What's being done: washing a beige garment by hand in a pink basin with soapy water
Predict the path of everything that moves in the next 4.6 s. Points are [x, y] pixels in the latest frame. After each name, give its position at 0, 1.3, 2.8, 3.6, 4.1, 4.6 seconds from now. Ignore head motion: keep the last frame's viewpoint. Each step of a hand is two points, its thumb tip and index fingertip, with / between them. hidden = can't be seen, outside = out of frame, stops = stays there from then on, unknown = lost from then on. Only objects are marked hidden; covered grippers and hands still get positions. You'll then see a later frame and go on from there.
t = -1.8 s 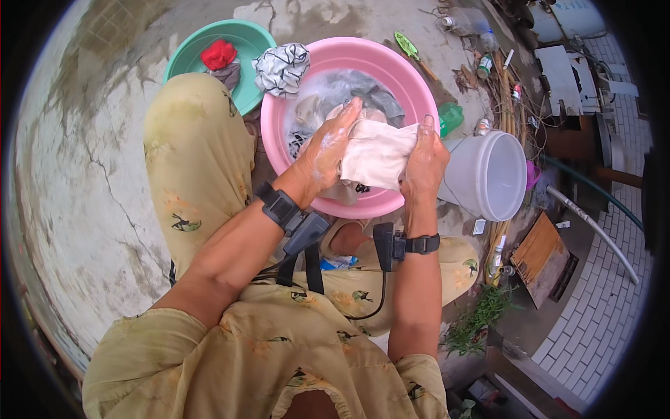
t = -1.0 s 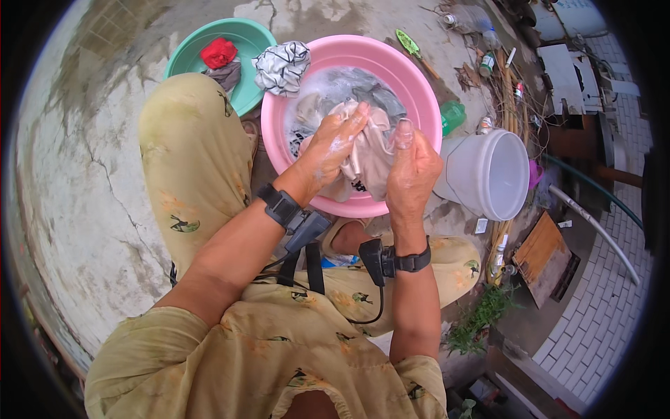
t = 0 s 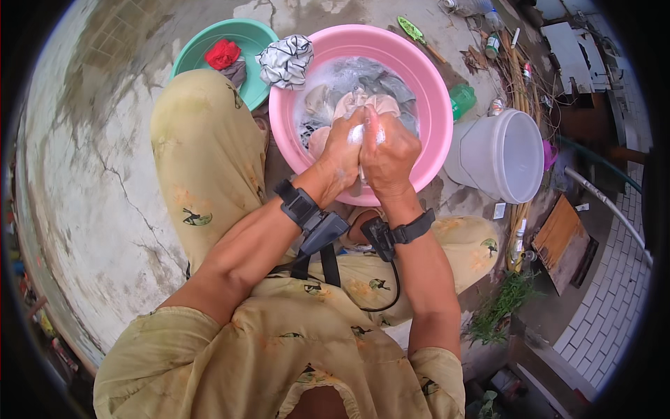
beige garment: [358, 113] [356, 115] [401, 128] [368, 131] [397, 138] [394, 124]
left hand: [362, 105]/[376, 114] [357, 110]/[370, 120] [367, 93]/[377, 105] [381, 110]/[394, 115] [376, 128]/[377, 129] [355, 91]/[366, 90]
right hand: [373, 110]/[378, 128] [350, 116]/[357, 134] [489, 110]/[475, 107] [396, 97]/[403, 98] [507, 126]/[499, 126] [502, 121]/[492, 114]

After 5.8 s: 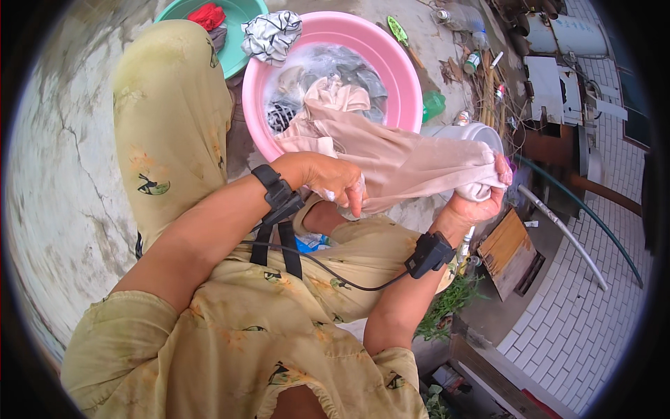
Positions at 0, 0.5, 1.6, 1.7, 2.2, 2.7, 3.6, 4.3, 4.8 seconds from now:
beige garment: [382, 155] [373, 157] [375, 123] [356, 119] [326, 102] [354, 129] [342, 99] [340, 122] [341, 99]
left hand: [341, 207]/[355, 215] [341, 221]/[365, 226] [354, 90]/[373, 88] [346, 83]/[366, 82] [350, 104]/[365, 118] [358, 93]/[374, 109] [343, 96]/[356, 96] [348, 100]/[361, 108] [342, 100]/[356, 108]
right hand: [497, 182]/[506, 185] [504, 192]/[512, 193] [463, 149]/[454, 120] [381, 126]/[376, 117] [351, 110]/[355, 119] [392, 107]/[384, 112] [333, 120]/[341, 126] [360, 95]/[364, 114] [338, 110]/[344, 127]

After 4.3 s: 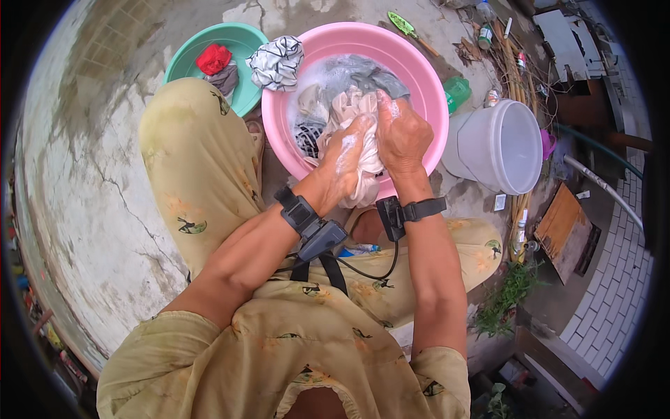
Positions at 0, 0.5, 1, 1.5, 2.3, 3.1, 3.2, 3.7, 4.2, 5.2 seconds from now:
beige garment: [358, 134] [352, 112] [342, 113] [380, 138] [380, 124] [354, 123] [353, 122] [350, 102] [356, 119] [372, 126]
left hand: [361, 111]/[376, 115] [355, 112]/[372, 116] [358, 114]/[373, 119] [379, 117]/[386, 112] [341, 80]/[361, 84] [327, 77]/[346, 81] [327, 78]/[344, 81] [333, 94]/[359, 103] [355, 98]/[367, 94] [331, 91]/[358, 86]
right hand: [368, 104]/[378, 121] [350, 124]/[360, 139] [359, 119]/[364, 128] [444, 92]/[430, 101] [455, 126]/[449, 109] [387, 142]/[386, 118] [388, 139]/[386, 120] [315, 145]/[320, 138] [372, 121]/[373, 96] [321, 128]/[322, 102]

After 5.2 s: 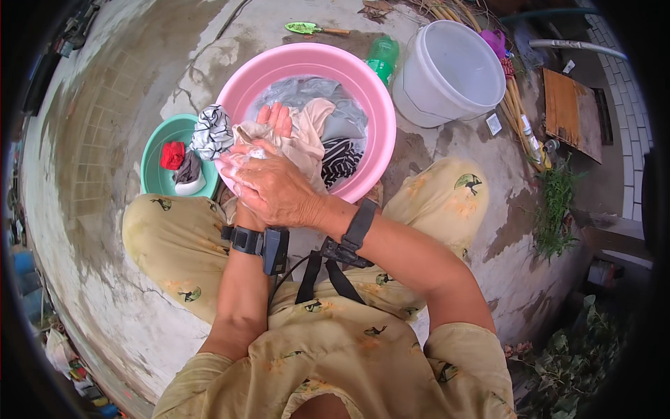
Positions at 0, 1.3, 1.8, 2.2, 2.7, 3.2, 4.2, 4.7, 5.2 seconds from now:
beige garment: [296, 141] [273, 165] [257, 158] [275, 161] [271, 160] [286, 121] [293, 115] [300, 115] [277, 134]
left hand: [249, 135]/[268, 116] [308, 130]/[312, 125] [260, 119]/[280, 111] [325, 133]/[321, 114] [303, 137]/[312, 133] [247, 120]/[263, 108] [235, 123]/[245, 112] [240, 121]/[253, 113] [239, 127]/[254, 116]
right hand: [248, 174]/[238, 152] [293, 77]/[294, 92] [253, 160]/[249, 144] [303, 62]/[302, 91] [283, 103]/[295, 108] [356, 66]/[341, 69] [382, 54]/[379, 45] [386, 56]/[384, 49] [311, 108]/[320, 67]

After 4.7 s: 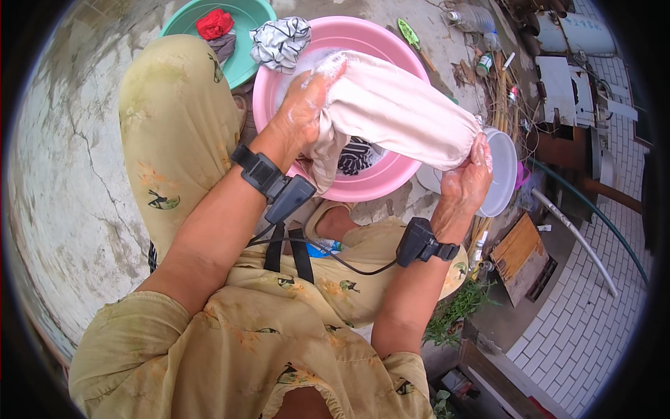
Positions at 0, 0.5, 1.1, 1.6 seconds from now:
beige garment: [387, 110] [363, 108] [357, 103] [345, 108]
left hand: [344, 66]/[353, 69] [336, 69]/[348, 71] [355, 88]/[364, 79] [340, 91]/[351, 81]
right hand: [478, 137]/[477, 129] [425, 128]/[444, 102] [386, 125]/[393, 114] [353, 118]/[362, 104]

